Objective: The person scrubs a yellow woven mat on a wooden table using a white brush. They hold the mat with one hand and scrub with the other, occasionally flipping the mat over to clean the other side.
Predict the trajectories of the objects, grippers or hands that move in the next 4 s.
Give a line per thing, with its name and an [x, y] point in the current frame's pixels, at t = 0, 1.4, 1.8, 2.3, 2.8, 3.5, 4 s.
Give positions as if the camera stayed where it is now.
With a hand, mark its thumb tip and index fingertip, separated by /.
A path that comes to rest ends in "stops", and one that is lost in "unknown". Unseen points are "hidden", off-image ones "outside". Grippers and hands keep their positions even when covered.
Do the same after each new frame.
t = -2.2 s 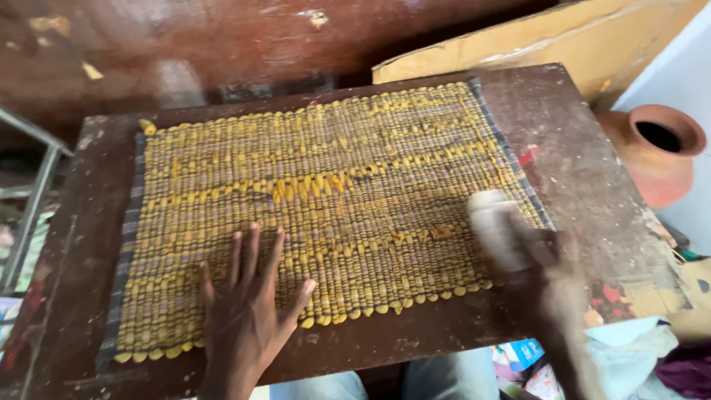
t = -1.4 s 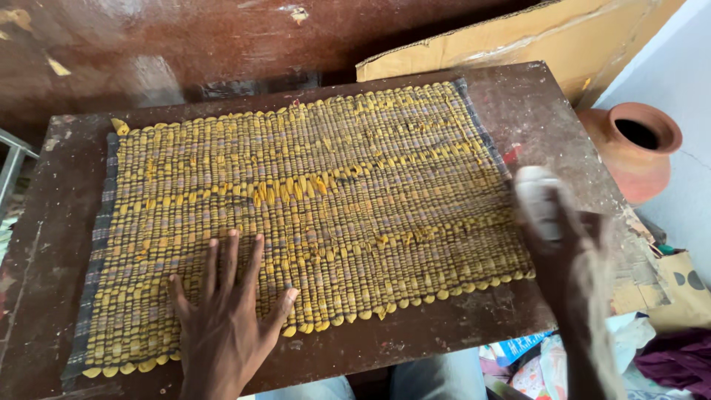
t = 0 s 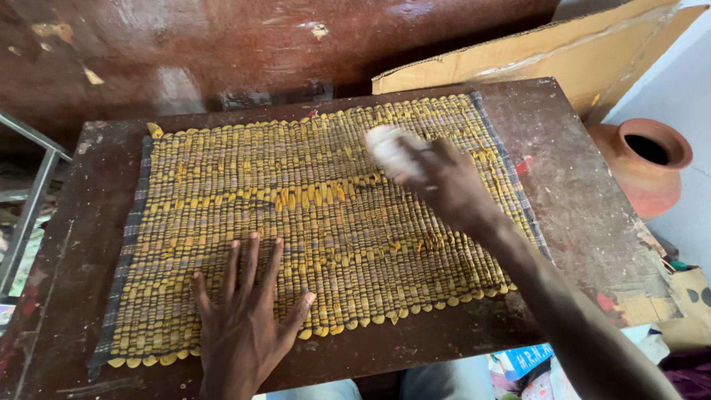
white oval scrub brush: [400, 156] [528, 240] [576, 223] [564, 229] [611, 167] [584, 99] [515, 109]
right hand: [410, 178]/[406, 140] [537, 267]/[550, 218] [561, 254]/[599, 207] [543, 261]/[577, 211] [577, 208]/[634, 158] [577, 131]/[626, 92] [504, 124]/[532, 87]

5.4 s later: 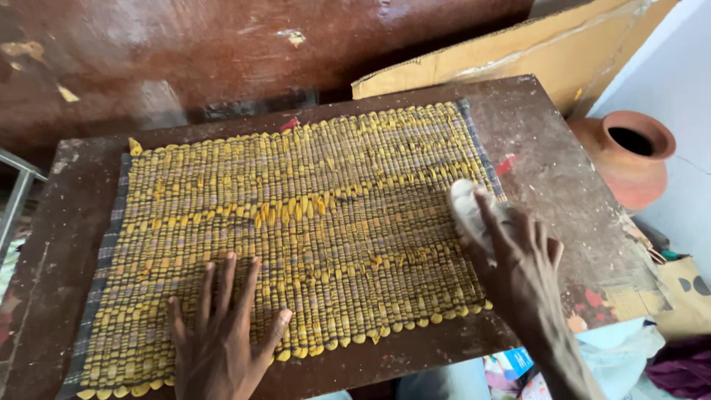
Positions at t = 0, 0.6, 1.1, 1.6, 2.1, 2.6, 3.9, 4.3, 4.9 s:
white oval scrub brush: [475, 218] [560, 235] [377, 279] [468, 229] [463, 240] [591, 239] stops
yellow woven mat: [303, 232] [303, 232] [303, 232] [303, 232] [303, 232] [303, 232] [314, 227] [316, 236] [318, 236]
left hand: [284, 314]/[252, 256] [286, 314]/[254, 256] [286, 314]/[255, 258] [286, 316]/[256, 262] [288, 316]/[258, 261] [284, 309]/[257, 260] [154, 207]/[154, 174] [164, 201]/[158, 171] [156, 199]/[148, 181]
right hand: [466, 245]/[487, 191] [506, 266]/[555, 230] [383, 323]/[383, 263] [472, 261]/[484, 218] [469, 274]/[474, 236] [572, 262]/[611, 224] [466, 157]/[464, 145] [462, 150]/[455, 121] [447, 148]/[450, 128]

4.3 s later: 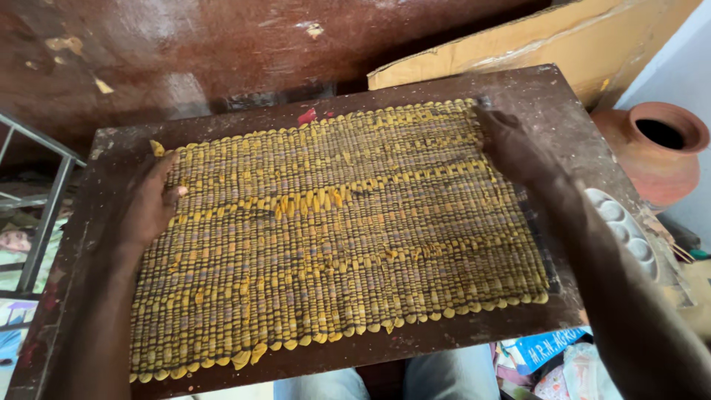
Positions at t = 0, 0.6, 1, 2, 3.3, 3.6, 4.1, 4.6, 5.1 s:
white oval scrub brush: [619, 234] [619, 234] [619, 234] [619, 234] [619, 234] [619, 234] [619, 234] [619, 234] [597, 241]
yellow woven mat: [330, 224] [333, 224] [337, 215] [316, 57] [344, 215] [336, 214] [341, 211] [339, 213] [337, 217]
left hand: [184, 188]/[178, 157] [176, 185]/[168, 168] [192, 170]/[185, 153] [47, 23]/[42, 27] [208, 317]/[201, 296] [194, 325]/[186, 300] [196, 325]/[186, 302] [209, 317]/[189, 300] [210, 320]/[191, 300]
right hand: [480, 140]/[474, 110] [465, 137]/[469, 117] [462, 128]/[455, 107] unknown

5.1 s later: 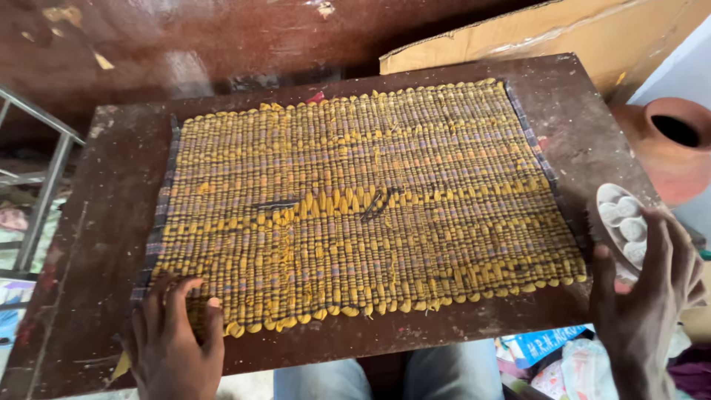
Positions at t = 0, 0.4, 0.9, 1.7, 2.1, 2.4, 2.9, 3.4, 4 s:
white oval scrub brush: [628, 231] [637, 219] [410, 270] [400, 270] [612, 217] [470, 249] outside [659, 251] [588, 217]
left hand: [214, 302]/[194, 281] [254, 292]/[232, 264] [343, 290]/[318, 244] [345, 292]/[321, 241] [341, 293]/[318, 242] stops
right hand: [598, 253]/[641, 220] [617, 236]/[638, 205] [411, 300]/[412, 253] [406, 304]/[413, 251] [582, 239]/[604, 206] [487, 277]/[494, 233] [647, 278]/[688, 250] [662, 275]/[705, 238] [616, 244]/[642, 213]

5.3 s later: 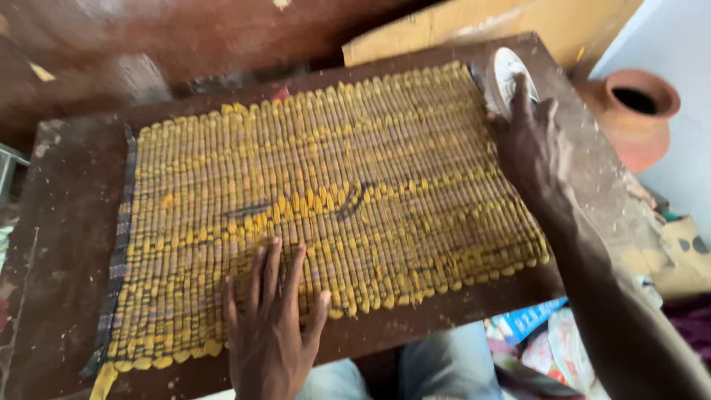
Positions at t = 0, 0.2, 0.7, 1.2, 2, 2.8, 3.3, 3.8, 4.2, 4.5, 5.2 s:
white oval scrub brush: [514, 84] [534, 28] [573, 84] [521, 174] [475, 222] [378, 270] [409, 241] [497, 200] [537, 201] [567, 195] [614, 194]
right hand: [502, 115]/[525, 63] [514, 80]/[554, 26] [540, 139]/[578, 94] [508, 201]/[532, 147] [467, 247]/[466, 213] [370, 311]/[377, 240] [419, 265]/[424, 215] [507, 244]/[498, 194] [533, 216]/[541, 174] [539, 243]/[569, 194] [586, 236]/[611, 196]

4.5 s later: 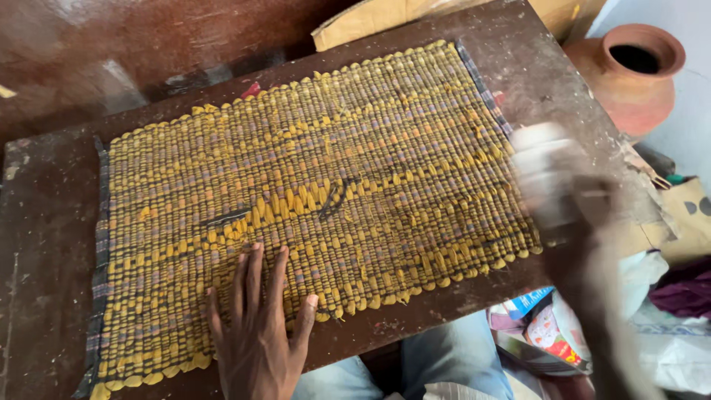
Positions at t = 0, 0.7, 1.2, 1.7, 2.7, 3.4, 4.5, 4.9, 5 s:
white oval scrub brush: [548, 176] [597, 169] [550, 176] [453, 205] [358, 230] [378, 217] [368, 223] stops
left hand: [311, 297]/[279, 252] [313, 293]/[276, 258] [314, 292]/[273, 262] [234, 272]/[194, 239] [278, 289]/[247, 251] [417, 242]/[373, 186] [404, 235]/[362, 181] [405, 226]/[371, 186] [404, 228]/[371, 185]
right hand: [522, 227]/[550, 174] [571, 215]/[594, 172] [533, 202]/[559, 170] [446, 235]/[463, 184] [350, 271]/[369, 198] [415, 216]/[412, 179] [411, 220]/[409, 184] stops

